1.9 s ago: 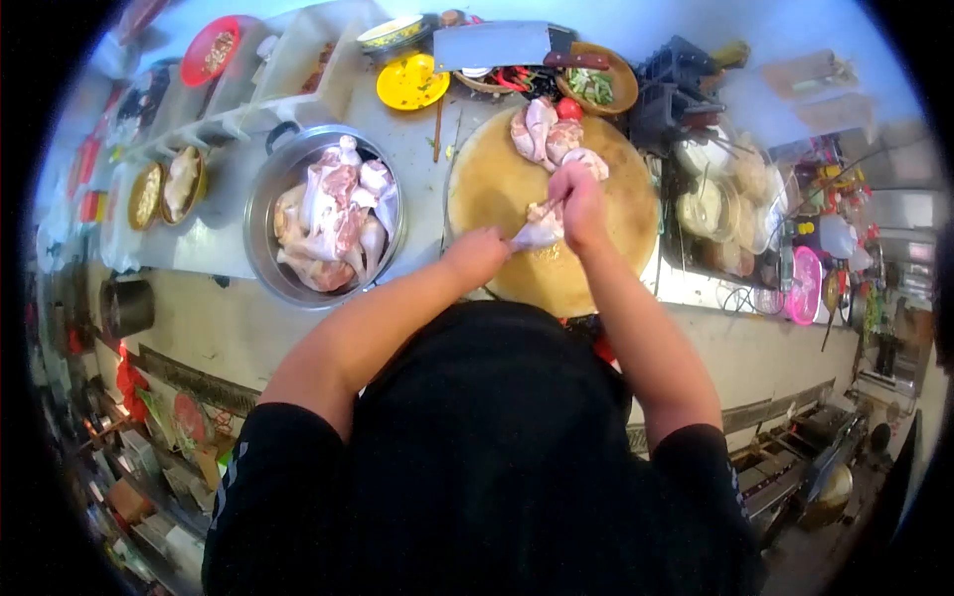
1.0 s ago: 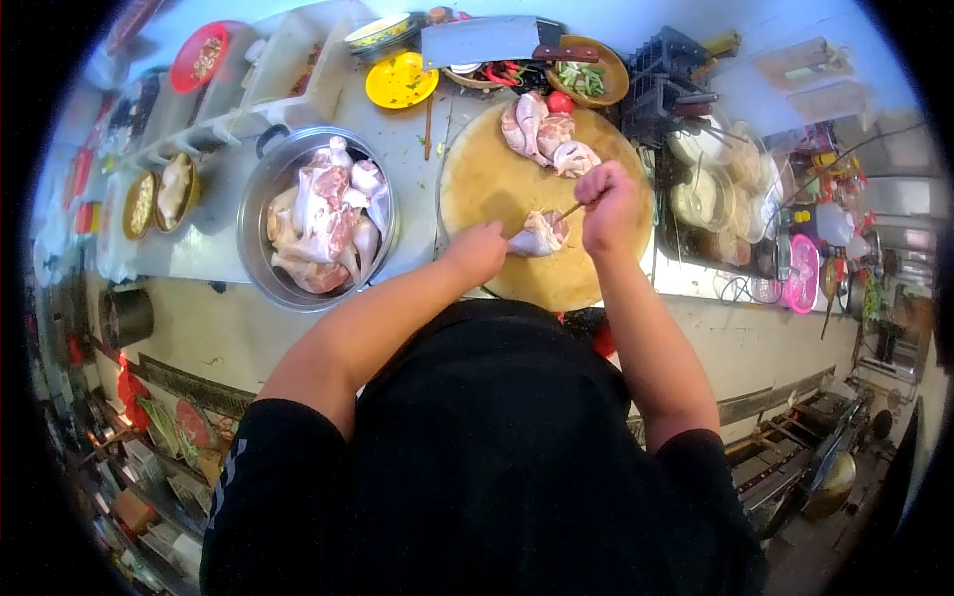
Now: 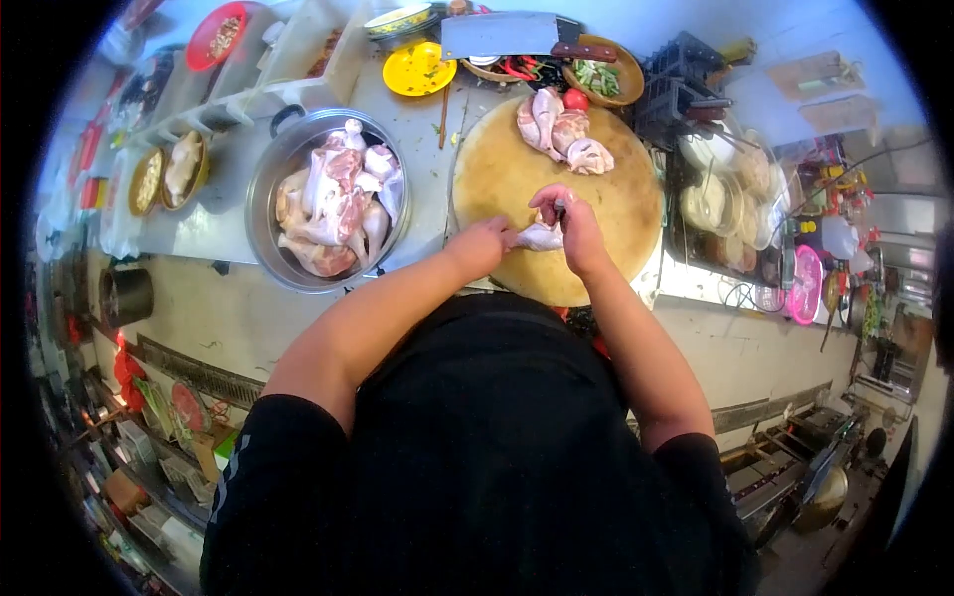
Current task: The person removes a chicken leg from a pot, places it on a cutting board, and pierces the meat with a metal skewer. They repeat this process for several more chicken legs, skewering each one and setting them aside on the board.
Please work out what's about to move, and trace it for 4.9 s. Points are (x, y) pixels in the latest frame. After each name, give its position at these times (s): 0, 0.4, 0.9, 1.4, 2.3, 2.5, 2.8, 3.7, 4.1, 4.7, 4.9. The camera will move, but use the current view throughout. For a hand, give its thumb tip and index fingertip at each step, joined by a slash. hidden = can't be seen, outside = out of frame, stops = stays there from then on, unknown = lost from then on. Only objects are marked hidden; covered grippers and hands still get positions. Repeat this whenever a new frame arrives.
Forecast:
thin metal skewer: (558, 216) hidden hidden hidden hidden hidden (574, 216) (590, 222) (594, 213) (628, 259) (609, 267)
raw chicken leg: (540, 234) (537, 238) (542, 233) (545, 233) (540, 237) (549, 233) (550, 233) (551, 234) (551, 233) (578, 168) (564, 138)
left hand: (506, 248)/(511, 243) (509, 248)/(510, 242) (511, 246)/(511, 242) (509, 248)/(509, 241) (506, 246)/(509, 241) (509, 248)/(511, 240) (503, 248)/(508, 241) (509, 247)/(508, 241) (507, 248)/(508, 242) (550, 207)/(539, 198) (544, 187)/(532, 165)
right hand: (559, 193)/(545, 218) (566, 203)/(564, 225) (576, 214)/(572, 235) (587, 218)/(586, 240) (574, 198)/(572, 222) (586, 192)/(584, 214) (600, 186)/(596, 211) (623, 204)/(621, 226) (632, 198)/(626, 218) (685, 241)/(672, 260) (660, 245)/(653, 262)

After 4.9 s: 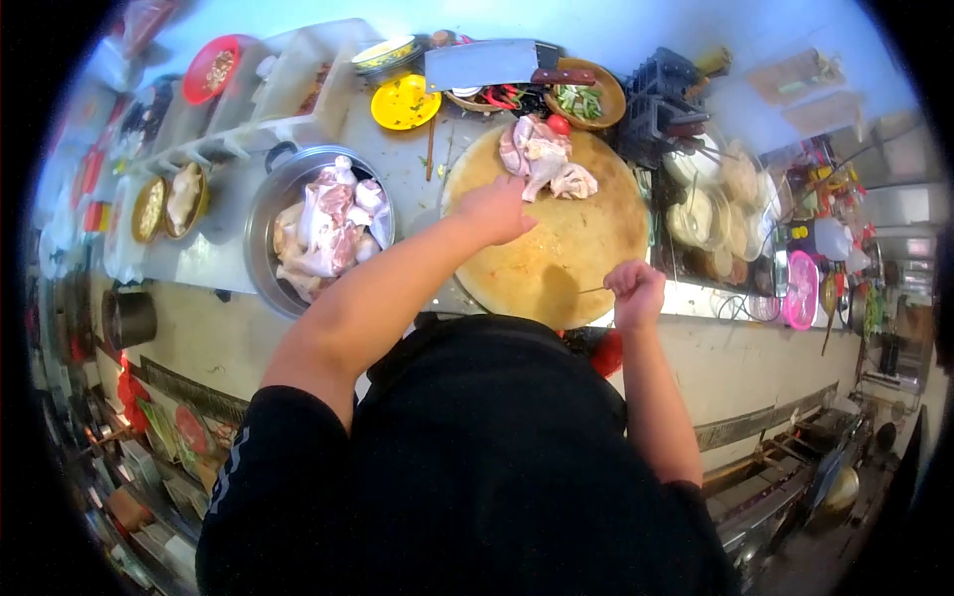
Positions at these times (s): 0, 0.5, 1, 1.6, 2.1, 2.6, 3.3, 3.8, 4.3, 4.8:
thin metal skewer: (592, 291) (582, 285) (579, 284) (589, 286) hidden hidden (513, 252) hidden hidden hidden
raw chicken leg: (326, 218) (327, 202) (324, 219) (531, 258) (526, 265) (526, 264) (509, 265) (502, 267) (501, 266) (494, 263)
left hand: (525, 215)/(514, 194) (333, 203)/(322, 196) (336, 228)/(328, 213) (503, 265)/(521, 249) (489, 267)/(501, 256) (487, 267)/(496, 256) (478, 263)/(477, 264) (478, 263)/(478, 265) (477, 264)/(476, 268) (477, 265)/(481, 262)
right hand: (642, 266)/(635, 283) (626, 260)/(619, 277) (615, 258)/(610, 277) (632, 260)/(621, 277) (570, 228)/(562, 251) (568, 242)/(571, 265) (529, 220)/(520, 239) (517, 224)/(511, 249) (507, 231)/(504, 252) (486, 225)/(486, 243)

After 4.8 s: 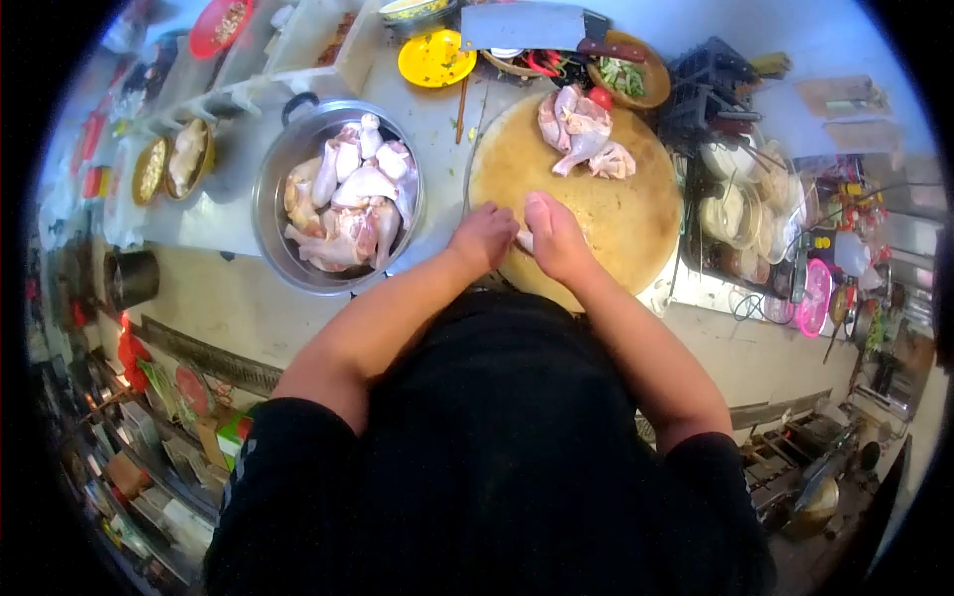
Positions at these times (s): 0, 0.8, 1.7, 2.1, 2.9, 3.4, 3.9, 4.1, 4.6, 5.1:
raw chicken leg: (525, 238) (545, 245) (539, 244) (536, 244) (550, 239) (526, 241) (532, 244) (531, 244) (549, 244) (542, 246)
right hand: (528, 203)/(525, 221) (585, 202)/(574, 224) (568, 208)/(557, 232) (559, 212)/(550, 234) (533, 225)/(512, 230) (528, 216)/(521, 226) (536, 207)/(530, 223) (540, 210)/(535, 226) (588, 220)/(578, 245) (576, 220)/(562, 245)

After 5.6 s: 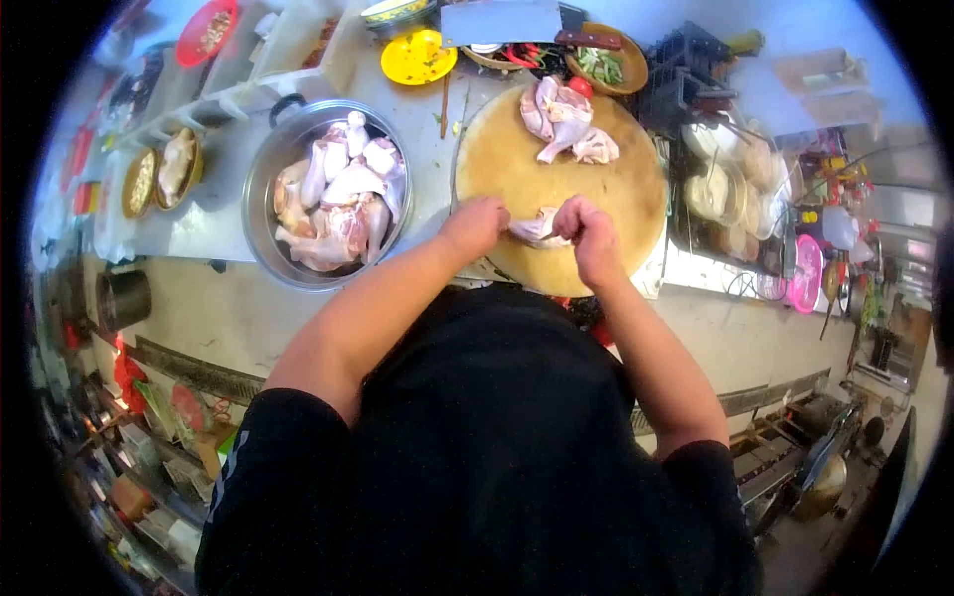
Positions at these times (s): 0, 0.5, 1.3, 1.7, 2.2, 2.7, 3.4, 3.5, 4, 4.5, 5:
thin metal skewer: (549, 235) (567, 226) (569, 215) (603, 208) (642, 245) (602, 228) (569, 215) (564, 214) (539, 205) (557, 199) (566, 206)
raw chicken leg: (540, 231) (545, 231) (547, 230) (547, 229) (546, 188) (547, 215) (536, 214) (535, 214) (536, 215) (544, 217) (543, 221)
left hand: (500, 225)/(499, 228) (498, 227)/(499, 225) (500, 227)/(499, 224) (505, 239)/(504, 231) (537, 203)/(545, 214) (506, 227)/(493, 223) stops
right hand: (582, 206)/(571, 232) (601, 199)/(595, 220) (599, 192)/(590, 215) (646, 185)/(640, 205) (711, 228)/(698, 243) (648, 203)/(639, 223) (560, 161)/(557, 189) (557, 169)/(553, 195) (571, 173)/(561, 202) (582, 174)/(573, 199) (612, 174)/(601, 197)

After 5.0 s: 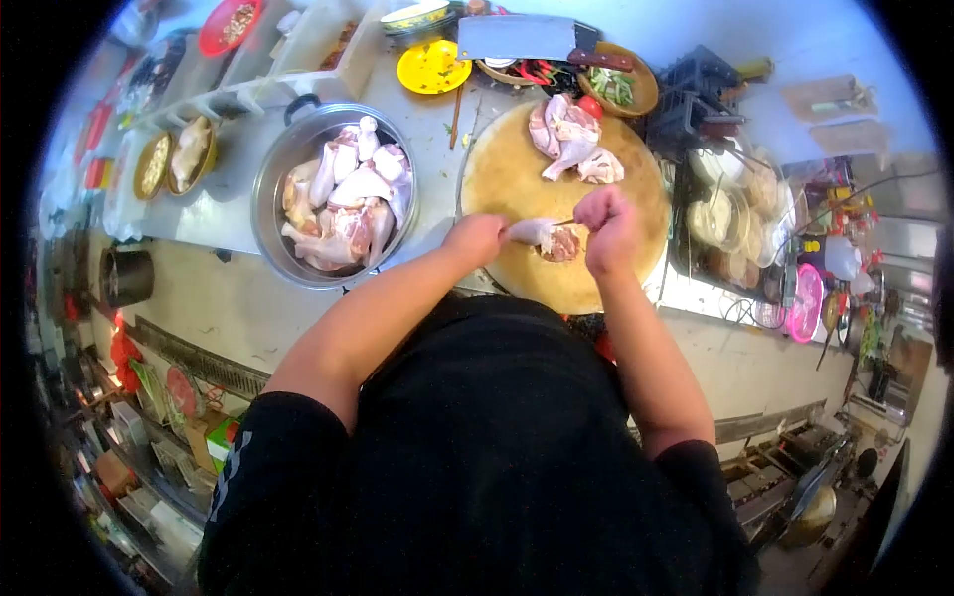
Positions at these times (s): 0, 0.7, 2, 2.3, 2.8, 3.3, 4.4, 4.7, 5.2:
thin metal skewer: (565, 223) (552, 215) hidden hidden (565, 242) (582, 232) (616, 263) (603, 266) (597, 270)
raw chicken leg: (544, 237) (543, 236) (530, 235) (542, 237) (545, 238) (547, 238) (555, 169) (517, 133) (517, 133)
left hand: (507, 235)/(501, 235) (508, 235)/(500, 233) (507, 239)/(499, 236) (510, 238)/(503, 232) (509, 239)/(503, 233) (508, 240)/(503, 235) (533, 207)/(534, 217) (519, 228)/(506, 233) (376, 183)/(373, 168)
right hand: (612, 194)/(600, 217) (582, 180)/(573, 206) (551, 208)/(548, 233) (582, 207)/(572, 232) (598, 217)/(592, 239) (621, 204)/(618, 223) (684, 246)/(672, 264) (664, 243)/(654, 263) (646, 241)/(635, 260)

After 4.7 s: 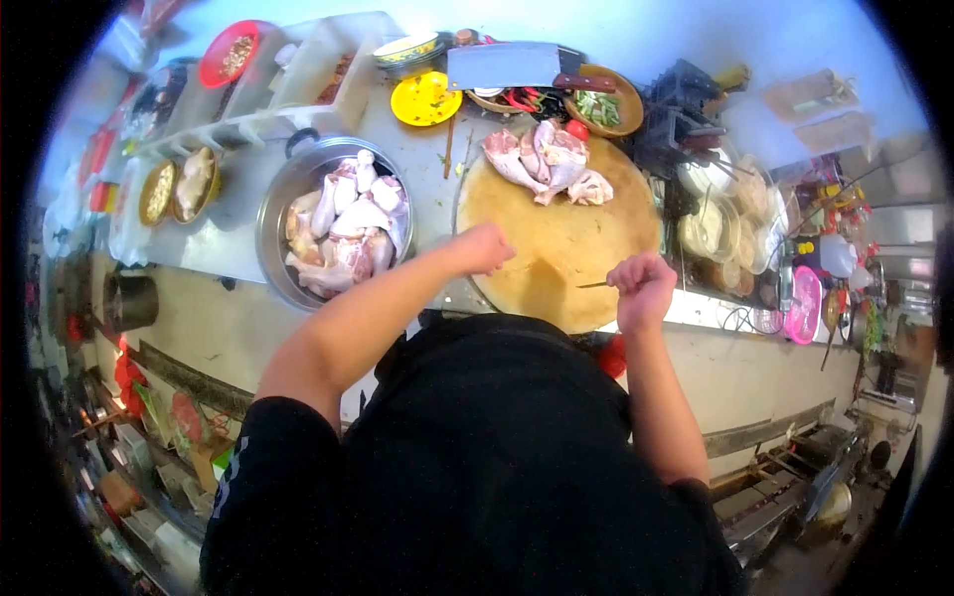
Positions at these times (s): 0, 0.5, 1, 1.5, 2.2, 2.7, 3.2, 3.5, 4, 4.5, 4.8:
thin metal skewer: (593, 285) (589, 289) (588, 289) (602, 292) (526, 257) hidden hidden hidden hidden hidden hidden
raw chicken leg: (361, 218) (369, 220) (420, 172) (538, 250) (527, 256) (526, 259) (527, 257) (531, 256) (536, 249) stops
left hand: (513, 252)/(500, 258) (375, 213)/(372, 199) (413, 146)/(420, 139) (507, 277)/(509, 265) (503, 270)/(501, 269) stops
right hand: (652, 258)/(643, 278) (635, 257)/(625, 277) (635, 261)/(625, 278) (649, 268)/(637, 283) (556, 223)/(546, 249) (534, 232)/(537, 255) (547, 229)/(546, 253) (556, 230)/(554, 254) (555, 247)/(547, 268) (536, 261)/(531, 274) (540, 263)/(537, 273)

